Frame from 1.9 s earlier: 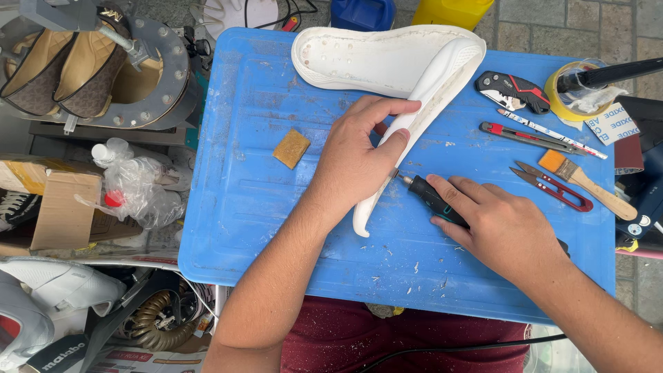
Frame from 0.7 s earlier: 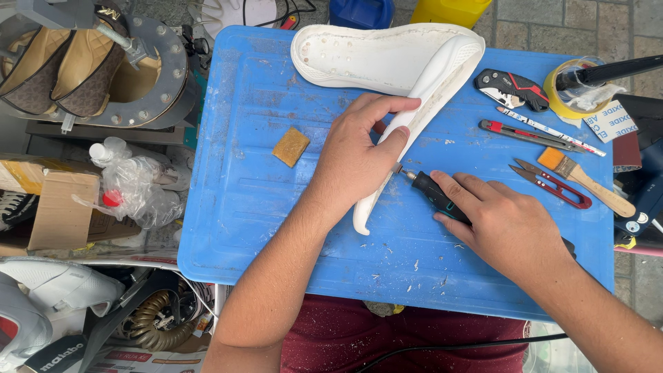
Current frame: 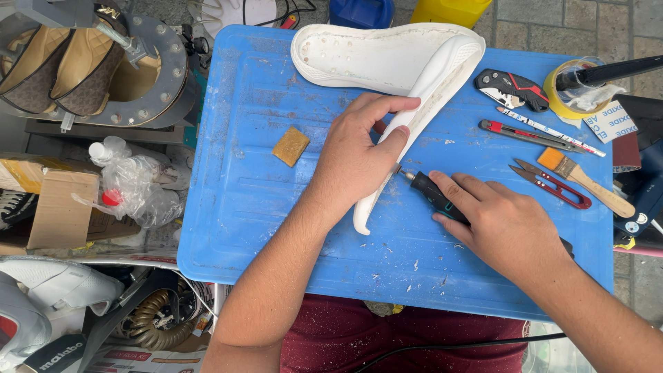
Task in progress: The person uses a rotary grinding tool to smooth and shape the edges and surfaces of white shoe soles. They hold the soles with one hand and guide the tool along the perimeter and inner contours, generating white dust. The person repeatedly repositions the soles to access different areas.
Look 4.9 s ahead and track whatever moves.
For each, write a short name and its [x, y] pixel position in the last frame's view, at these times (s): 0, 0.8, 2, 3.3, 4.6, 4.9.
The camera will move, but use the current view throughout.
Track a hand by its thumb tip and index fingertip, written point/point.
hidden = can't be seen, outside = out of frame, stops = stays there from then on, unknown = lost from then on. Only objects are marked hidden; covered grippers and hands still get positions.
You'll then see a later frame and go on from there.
white shoe sole: [416, 120] [416, 120] [415, 120] [396, 158] [393, 143] [393, 143]
teal and black rotary grinding tool: [462, 210] [466, 204] [458, 216] [499, 178] [483, 181] [488, 183]
left hand: [405, 132]/[419, 102] [403, 133]/[417, 102] [403, 131]/[417, 100] [372, 154]/[359, 151] outside [362, 162]/[353, 117]
right hand: [438, 220]/[436, 174] [441, 216]/[440, 167] [433, 226]/[430, 182] [517, 164]/[484, 134] [492, 153]/[468, 131] [489, 157]/[473, 135]

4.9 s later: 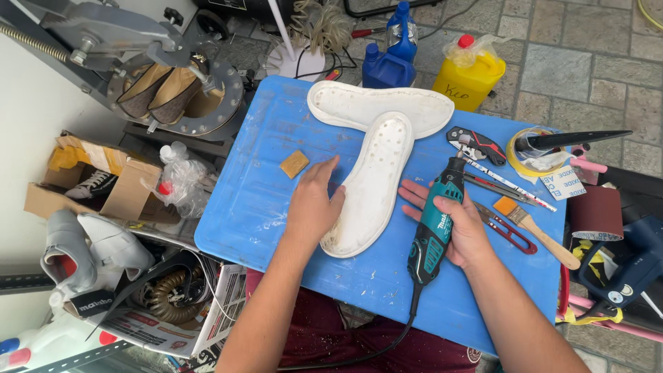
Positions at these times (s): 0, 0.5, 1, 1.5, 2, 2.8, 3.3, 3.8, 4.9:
white shoe sole: [373, 184] [376, 179] [369, 192] [374, 179] [388, 166] [386, 163] stops
teal and black rotary grinding tool: [436, 220] [453, 221] [451, 228] [455, 234] [451, 237] [428, 233] stops
left hand: [342, 187]/[339, 155] [353, 176]/[357, 160] [356, 185]/[365, 165] [362, 184]/[368, 155] [375, 170]/[375, 144] [391, 170]/[383, 145] stops
right hand: [435, 198]/[430, 182] [463, 206]/[446, 183] [456, 211]/[438, 192] [461, 217]/[446, 198] [427, 250]/[439, 212] [404, 245]/[407, 203] stops

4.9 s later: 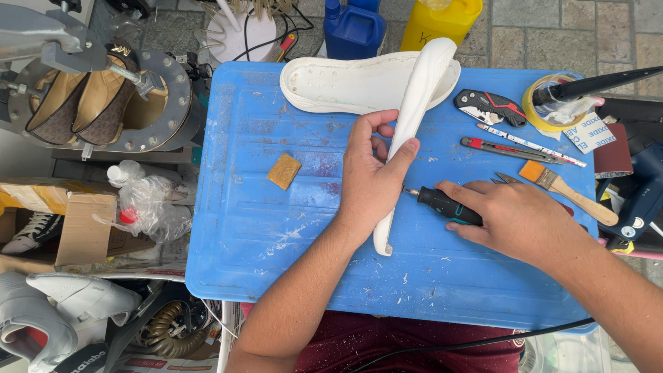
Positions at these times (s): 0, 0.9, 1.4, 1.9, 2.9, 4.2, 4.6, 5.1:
right hand: [448, 233]/[435, 182] [449, 227]/[437, 177] [444, 226]/[438, 177] [456, 219]/[446, 170] [447, 234]/[435, 186] [453, 232]/[440, 182] stops

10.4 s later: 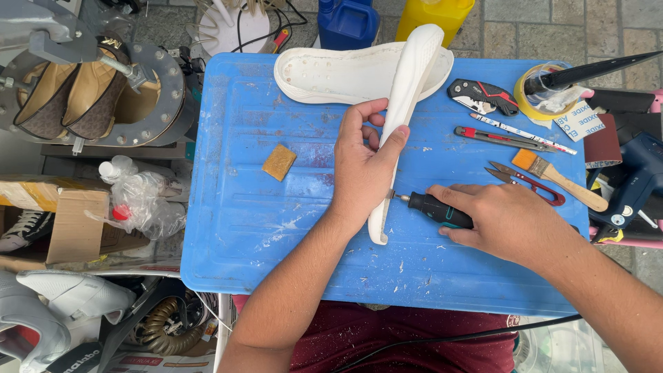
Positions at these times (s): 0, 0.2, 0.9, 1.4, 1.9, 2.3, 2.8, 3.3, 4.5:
white shoe sole: [396, 123] [395, 123] [393, 121] [393, 121] [392, 122] [423, 124] [438, 122] [408, 129] [392, 117]
teal and black rotary grinding tool: [463, 217] [462, 216] [461, 217] [465, 214] [506, 221] [477, 182] [473, 193] [465, 196] [473, 190]
left hand: [406, 133]/[388, 103] [405, 132]/[387, 102] [403, 130]/[383, 102] [402, 130]/[382, 102] [368, 116]/[359, 90] [395, 126]/[384, 99] [465, 205]/[439, 106] [428, 149]/[389, 118] [389, 121]/[402, 97]
right hand: [441, 239]/[425, 189] [441, 237]/[427, 188] [440, 239]/[427, 190] [437, 235]/[427, 183] [479, 235]/[474, 180] [473, 175]/[463, 143] [477, 184]/[453, 147] [456, 192]/[447, 157] [466, 161]/[464, 150]

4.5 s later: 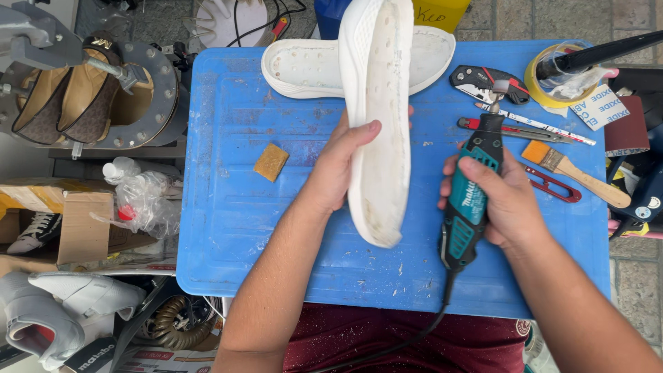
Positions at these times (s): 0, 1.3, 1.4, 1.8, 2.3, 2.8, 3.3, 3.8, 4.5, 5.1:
teal and black rotary grinding tool: [472, 192] [450, 198] [450, 199] [449, 200] [449, 206] stops
left hand: [375, 122]/[392, 94] [393, 140]/[364, 73] [393, 140]/[364, 73] [392, 139]/[363, 74] [393, 137]/[365, 73] [394, 137]/[365, 73] [396, 137]/[366, 70] [395, 137]/[366, 72] [393, 138]/[365, 73] [393, 135]/[363, 68]
right hand: [463, 161]/[463, 148] [426, 220]/[419, 173] [429, 219]/[420, 173] [425, 221]/[419, 175] [430, 225]/[417, 180] [427, 223]/[416, 178] [429, 229]/[416, 184] [429, 225]/[418, 180] stops

